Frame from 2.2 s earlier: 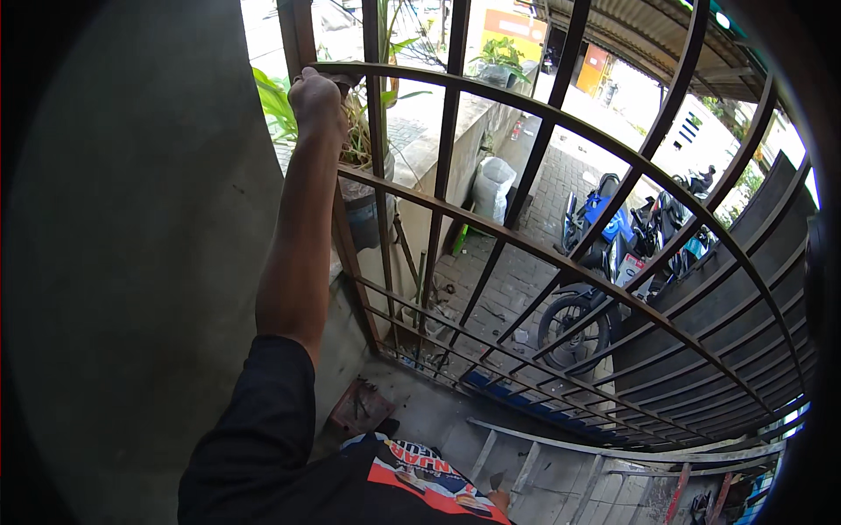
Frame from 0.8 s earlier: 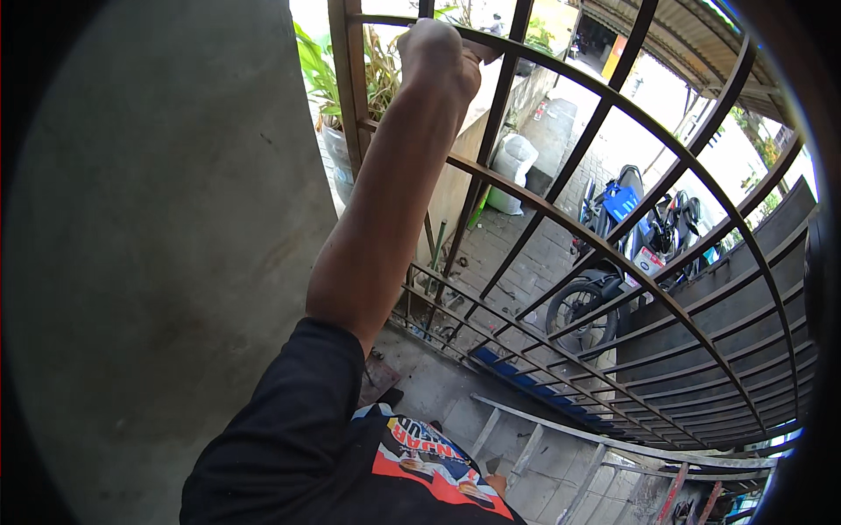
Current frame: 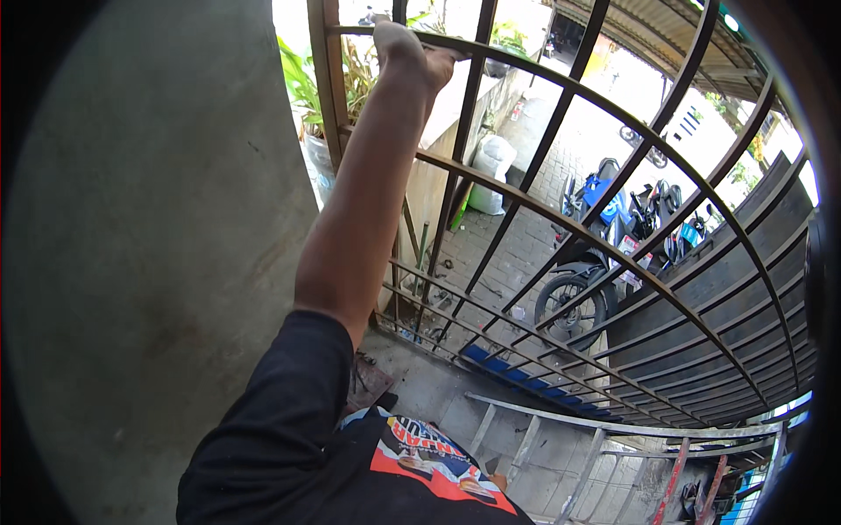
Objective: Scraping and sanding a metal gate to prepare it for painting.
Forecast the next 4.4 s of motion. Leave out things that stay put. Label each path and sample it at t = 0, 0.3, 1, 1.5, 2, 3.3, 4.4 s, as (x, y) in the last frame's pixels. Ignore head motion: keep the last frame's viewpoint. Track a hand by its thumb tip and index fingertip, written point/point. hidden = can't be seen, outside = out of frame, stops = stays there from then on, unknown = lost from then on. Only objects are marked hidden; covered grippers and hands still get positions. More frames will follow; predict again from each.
folded brown sandpaper: (444, 51) (450, 51) (435, 42) (449, 40) hidden (438, 45) (428, 41)
metal scraper with wooden handle: (493, 469) (493, 464) (489, 451) (495, 447) (488, 468) (500, 455) (497, 457)
left hand: (379, 17)/(418, 22) (375, 25)/(425, 17) (372, 36)/(434, 34) (408, 40)/(439, 37) outside (403, 57)/(426, 41) (394, 52)/(411, 40)
right hand: (483, 476)/(487, 480) (485, 470)/(487, 474) (481, 459)/(485, 464) (485, 452)/(485, 456) (476, 481)/(478, 484) (484, 469)/(486, 469) (482, 464)/(486, 467)

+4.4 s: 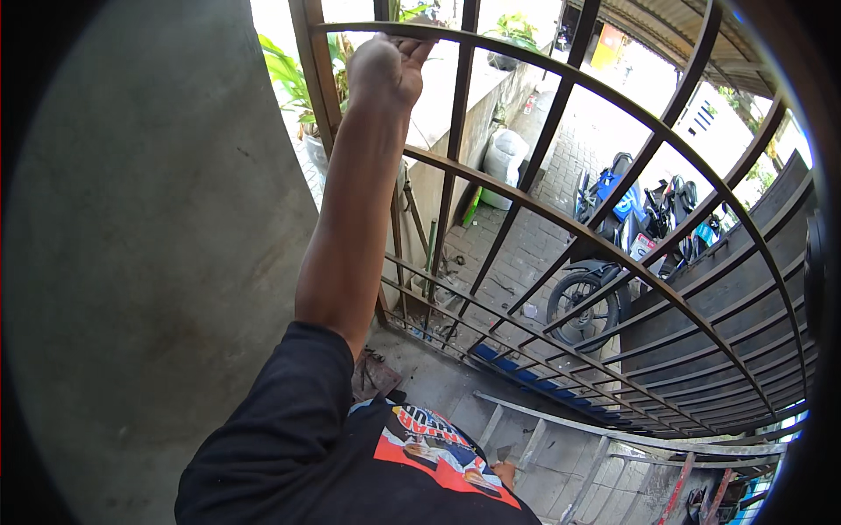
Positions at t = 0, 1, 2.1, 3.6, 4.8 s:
folded brown sandpaper: (415, 29) (429, 51) (573, 84) (492, 220) (454, 322)
metal scraper with wooden handle: (503, 457) (506, 450) (495, 464) (510, 408) (450, 302)
left hand: (379, 43)/(397, 29) (407, 50)/(420, 45) (574, 114)/(588, 75) (467, 227)/(479, 209) (430, 316)/(454, 320)
right hand: (487, 463)/(491, 466) (501, 455)/(499, 457) (484, 468)/(482, 470) (504, 420)/(502, 415) (456, 328)/(459, 328)

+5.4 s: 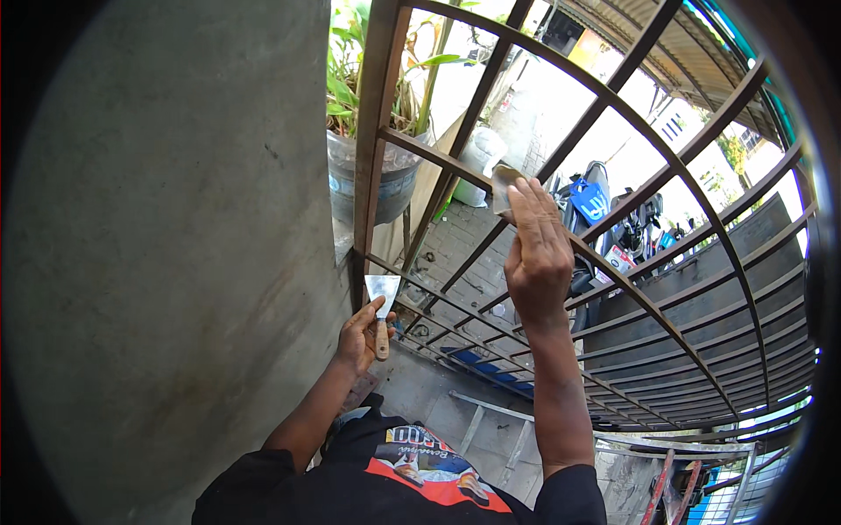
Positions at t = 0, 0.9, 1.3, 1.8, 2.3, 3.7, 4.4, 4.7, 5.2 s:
folded brown sandpaper: (510, 192) (514, 190) (425, 142) (485, 187) (458, 317) (490, 348) (553, 271) (551, 282) (538, 271)
metal scraper with wooden handle: (382, 308) (365, 351) (366, 385) (351, 363) (431, 289) (531, 320) (547, 248) (547, 257) (537, 245)
left hand: (369, 308)/(384, 300) (353, 355)/(362, 342) (352, 388)/(360, 374) (337, 365)/(350, 354) (427, 316)/(444, 306) (478, 333)/(472, 328) (546, 271)/(542, 247) (546, 278)/(541, 263) (532, 270)/(526, 259)
right hand: (527, 221)/(519, 187) (500, 234)/(498, 180) (437, 193)/(415, 144) (503, 220)/(475, 189) (471, 332)/(476, 299) (532, 334)/(514, 334) (557, 275)/(535, 265) (559, 282)/(540, 272) (544, 275)/(527, 272)

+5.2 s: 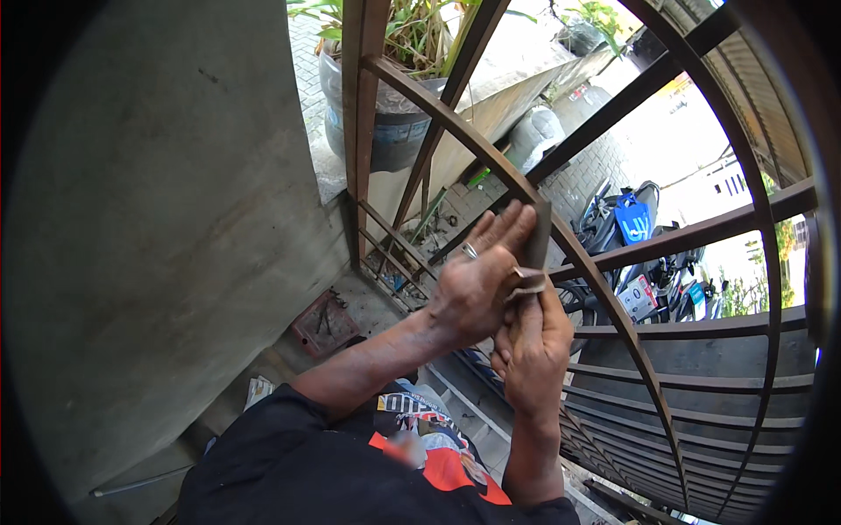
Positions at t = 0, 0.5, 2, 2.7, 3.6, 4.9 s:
folded brown sandpaper: (527, 281) (516, 252) (446, 177) (442, 176) (385, 106) (331, 196)
metal scraper with wooden handle: (536, 247) (521, 216) (449, 138) (446, 141) (374, 78) (399, 81)
left hand: (520, 277)/(517, 260) (513, 251)/(500, 245) (434, 167)/(429, 152) (433, 163)/(427, 130) (376, 109)/(377, 82) (315, 174)/(340, 153)
right hand: (532, 289)/(511, 277) (524, 264)/(502, 258) (451, 184)/(432, 173) (445, 180)/(430, 161) (391, 124)/(374, 126) (421, 96)/(419, 83)

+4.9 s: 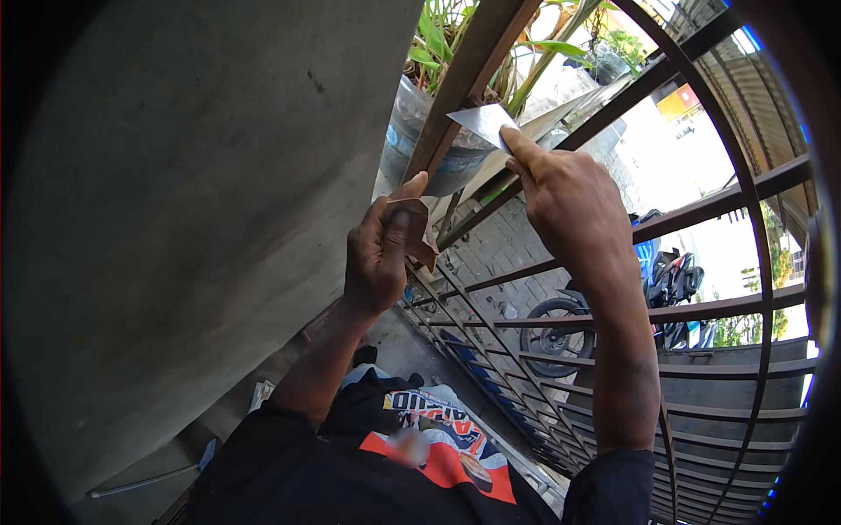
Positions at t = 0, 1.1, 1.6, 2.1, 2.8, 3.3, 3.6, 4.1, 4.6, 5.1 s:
folded brown sandpaper: (413, 232) (404, 260) (394, 272) (417, 271) (409, 289) (390, 285) (392, 285) (455, 194) (394, 252) (398, 264)
metal scraper with wooden handle: (497, 131) (485, 109) (505, 89) (492, 103) (523, 104) (485, 110) (523, 153) (477, 138) (490, 152) (467, 165)
left hand: (402, 209)/(422, 187) (395, 239)/(412, 226) (390, 257)/(404, 255) (409, 253)/(429, 245) (393, 273)/(411, 266) (380, 267)/(396, 266) (387, 268)/(402, 265) (454, 181)/(465, 167) (386, 229)/(402, 218) (390, 244)/(404, 224)
right hand: (520, 154)/(512, 135) (518, 148)/(508, 120) (565, 73)/(557, 93) (542, 93)/(549, 107) (531, 119)/(530, 123) (513, 116)/(513, 112) (535, 187)/(521, 160) (483, 156)/(471, 155) (496, 163)/(477, 174) (473, 192)/(473, 167)

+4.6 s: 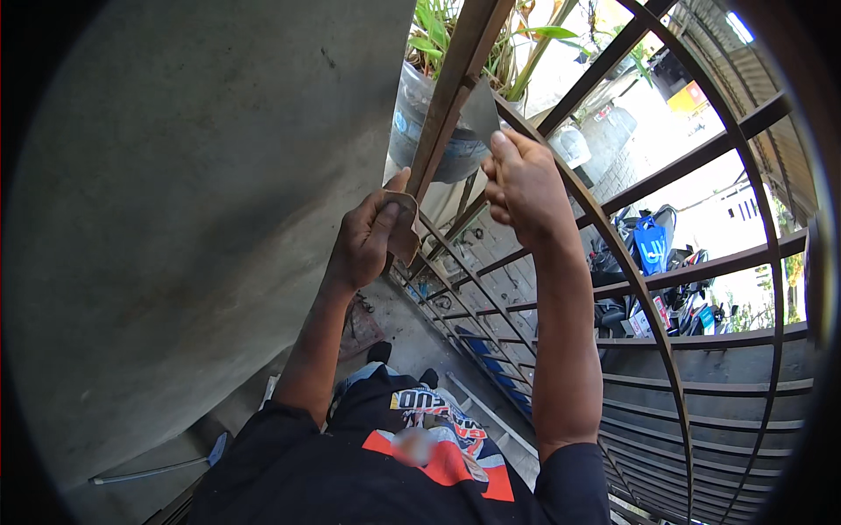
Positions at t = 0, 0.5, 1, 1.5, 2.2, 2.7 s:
folded brown sandpaper: (401, 224) (406, 238) (363, 277) (358, 301) (344, 342) (344, 350)
metal scraper with wooden handle: (485, 121) (467, 138) (455, 166) (463, 140) (437, 161) (434, 149)
left hand: (392, 202)/(408, 193) (397, 217)/(410, 200) (357, 259)/(366, 250) (350, 285)/(355, 272) (333, 330)/(329, 300) (331, 335)/(326, 307)
right hand: (492, 130)/(475, 143) (474, 162)/(473, 141) (460, 185)/(465, 153) (456, 176)/(462, 138) (437, 175)/(443, 143) (434, 173)/(440, 143)

